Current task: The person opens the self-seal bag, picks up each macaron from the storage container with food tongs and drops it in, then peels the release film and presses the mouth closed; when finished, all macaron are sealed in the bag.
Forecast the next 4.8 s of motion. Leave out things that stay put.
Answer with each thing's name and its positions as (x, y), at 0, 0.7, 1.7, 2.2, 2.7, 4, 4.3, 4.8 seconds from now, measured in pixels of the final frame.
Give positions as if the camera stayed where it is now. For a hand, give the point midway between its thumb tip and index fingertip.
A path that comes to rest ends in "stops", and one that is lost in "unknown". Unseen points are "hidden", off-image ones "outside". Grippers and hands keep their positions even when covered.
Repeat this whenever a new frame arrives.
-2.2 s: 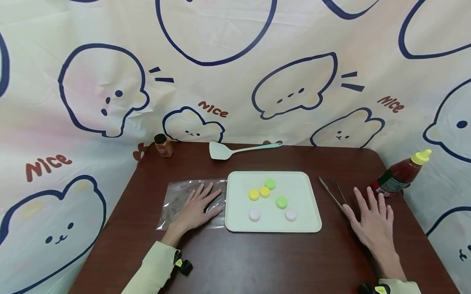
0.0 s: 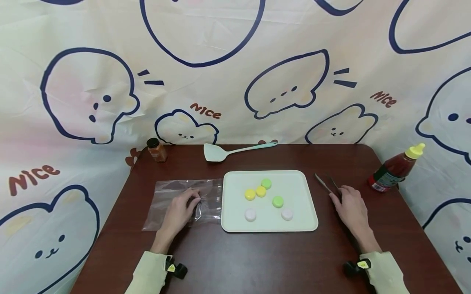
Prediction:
metal food tongs: (336, 194) (337, 184) (334, 199) (318, 220) (314, 225) (310, 224) (308, 218) (304, 205)
pale lavender macaron: (287, 215) (287, 215) (287, 215) (287, 215) (287, 215) (285, 214) (283, 208) (280, 194)
right hand: (331, 194) (335, 186) (327, 200) (312, 222) (307, 226) (304, 226) (302, 220) (299, 206)

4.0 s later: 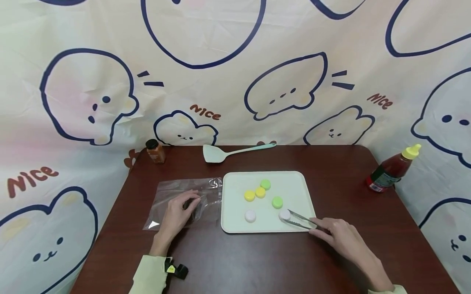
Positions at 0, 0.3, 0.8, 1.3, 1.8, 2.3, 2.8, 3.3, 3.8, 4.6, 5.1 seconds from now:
metal food tongs: (310, 225) (308, 218) (304, 205) (295, 193) (279, 186) (245, 191) (225, 195) (216, 195) (213, 195) (206, 195) (211, 195)
pale lavender macaron: (285, 215) (283, 209) (279, 194) (269, 182) (253, 179) (221, 191) (202, 197) hidden hidden hidden hidden
right hand: (304, 226) (302, 220) (299, 207) (288, 195) (272, 189) (240, 193) (219, 196) (211, 197) (210, 199) (201, 198) (207, 197)

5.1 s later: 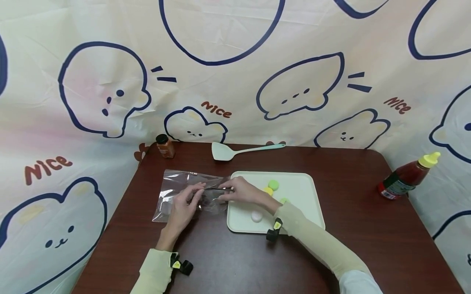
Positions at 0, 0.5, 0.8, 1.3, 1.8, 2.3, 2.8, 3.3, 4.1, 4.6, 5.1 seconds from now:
metal food tongs: (218, 193) (233, 193) (250, 196) (273, 206) (281, 216) (281, 221) (280, 220) (280, 220) (281, 221) (282, 221) (278, 217)
right hand: (214, 195) (234, 195) (249, 199) (271, 209) (279, 220) (277, 223) (278, 222) (278, 223) (279, 224) (281, 225) (277, 220)

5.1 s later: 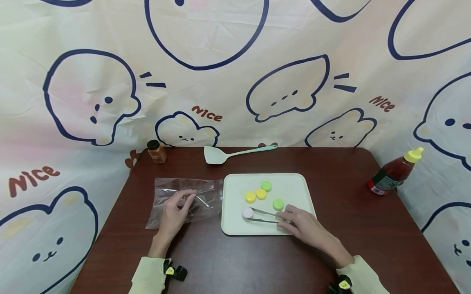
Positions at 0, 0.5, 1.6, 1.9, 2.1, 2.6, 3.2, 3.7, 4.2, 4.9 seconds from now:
metal food tongs: (272, 218) (261, 204) (218, 193) (212, 192) (211, 192) (206, 192) (204, 191) (211, 193) (224, 191) (262, 178)
pale lavender macaron: (247, 213) (236, 199) (195, 192) (192, 191) (189, 190) (183, 189) stops
right hand: (272, 221) (259, 207) (214, 196) (209, 197) (207, 195) (202, 194) (199, 193) (209, 194) (223, 193) (260, 182)

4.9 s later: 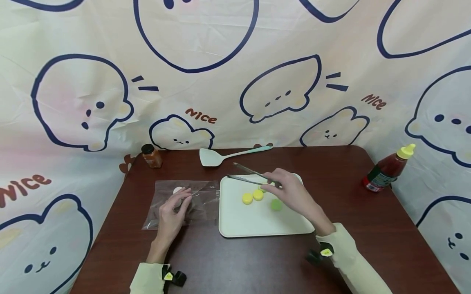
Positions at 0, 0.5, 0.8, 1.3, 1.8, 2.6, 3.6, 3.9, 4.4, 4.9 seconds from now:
metal food tongs: (258, 179) (288, 178) (301, 186) (301, 205) (301, 208) (300, 211) (284, 202) (271, 196) (242, 196) (219, 198)
green macaron: (276, 205) (276, 205) (276, 205) (276, 205) (276, 205) (275, 204) (259, 196) (246, 193) (218, 197) (196, 204)
right hand: (256, 183) (289, 183) (302, 191) (300, 207) (301, 211) (298, 214) (283, 205) (269, 200) (241, 198) (217, 200)

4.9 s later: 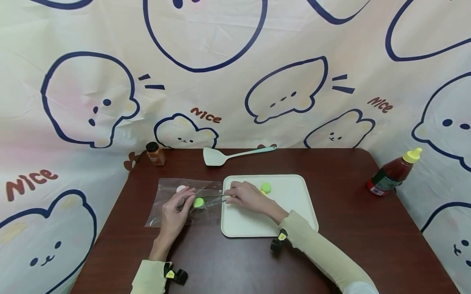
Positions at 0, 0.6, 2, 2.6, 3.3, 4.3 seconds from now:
metal food tongs: (222, 198) (208, 197) (230, 198) (264, 193) (283, 199) (285, 202)
green macaron: (199, 203) hidden (180, 207) stops
right hand: (220, 199) (205, 199) (229, 199) (263, 195) (281, 202) (283, 204)

